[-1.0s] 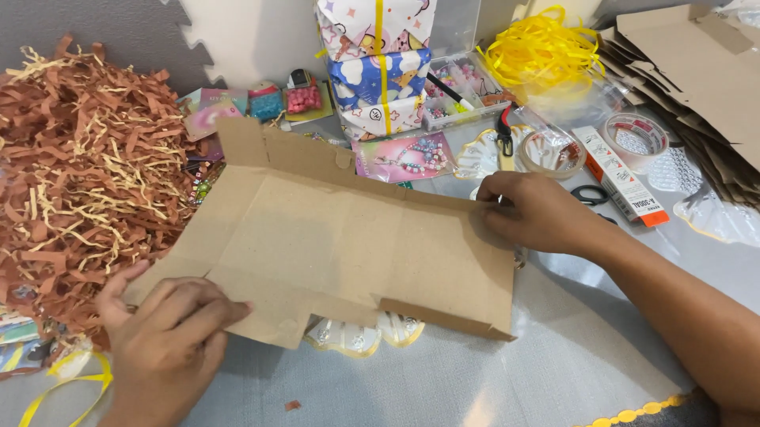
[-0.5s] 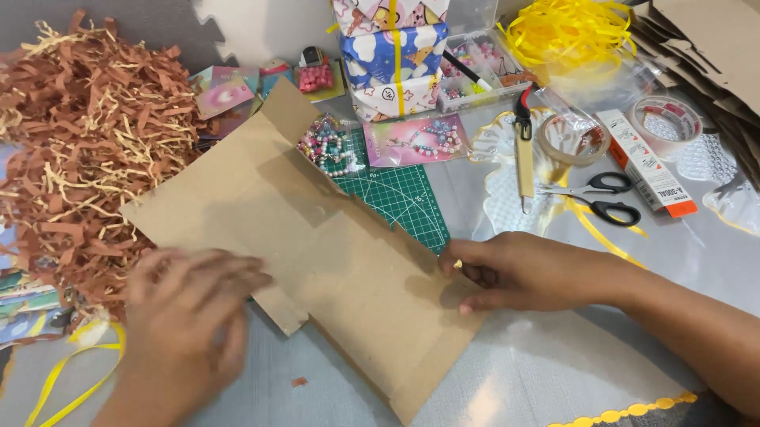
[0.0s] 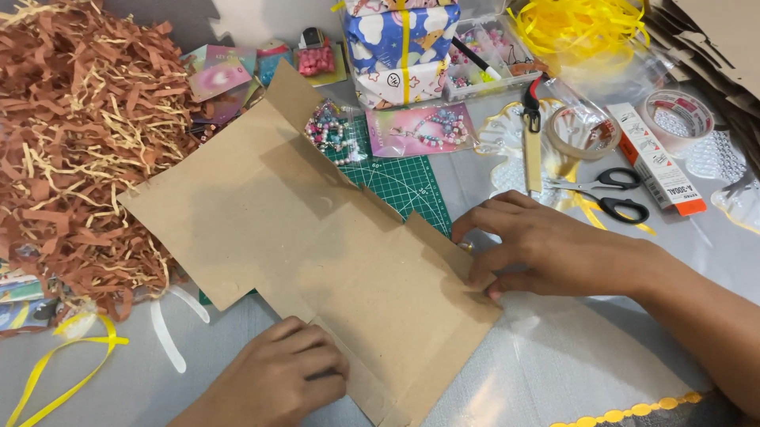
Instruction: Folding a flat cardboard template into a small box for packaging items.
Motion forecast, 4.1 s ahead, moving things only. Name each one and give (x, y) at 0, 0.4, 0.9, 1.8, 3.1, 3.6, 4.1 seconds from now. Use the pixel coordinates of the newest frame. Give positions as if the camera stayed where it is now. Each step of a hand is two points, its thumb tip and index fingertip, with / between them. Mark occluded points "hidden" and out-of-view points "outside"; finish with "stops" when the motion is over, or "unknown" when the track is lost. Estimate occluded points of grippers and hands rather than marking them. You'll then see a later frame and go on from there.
left hand: (343, 378)/(336, 384) (382, 390)/(377, 388) (399, 384)/(374, 382) outside/(399, 391) outside/(391, 410) unknown
right hand: (484, 292)/(481, 292) (488, 296)/(473, 293) (468, 315)/(471, 300) (497, 341)/(481, 328) (499, 312)/(484, 332) (496, 323)/(486, 329) (495, 334)/(485, 320)

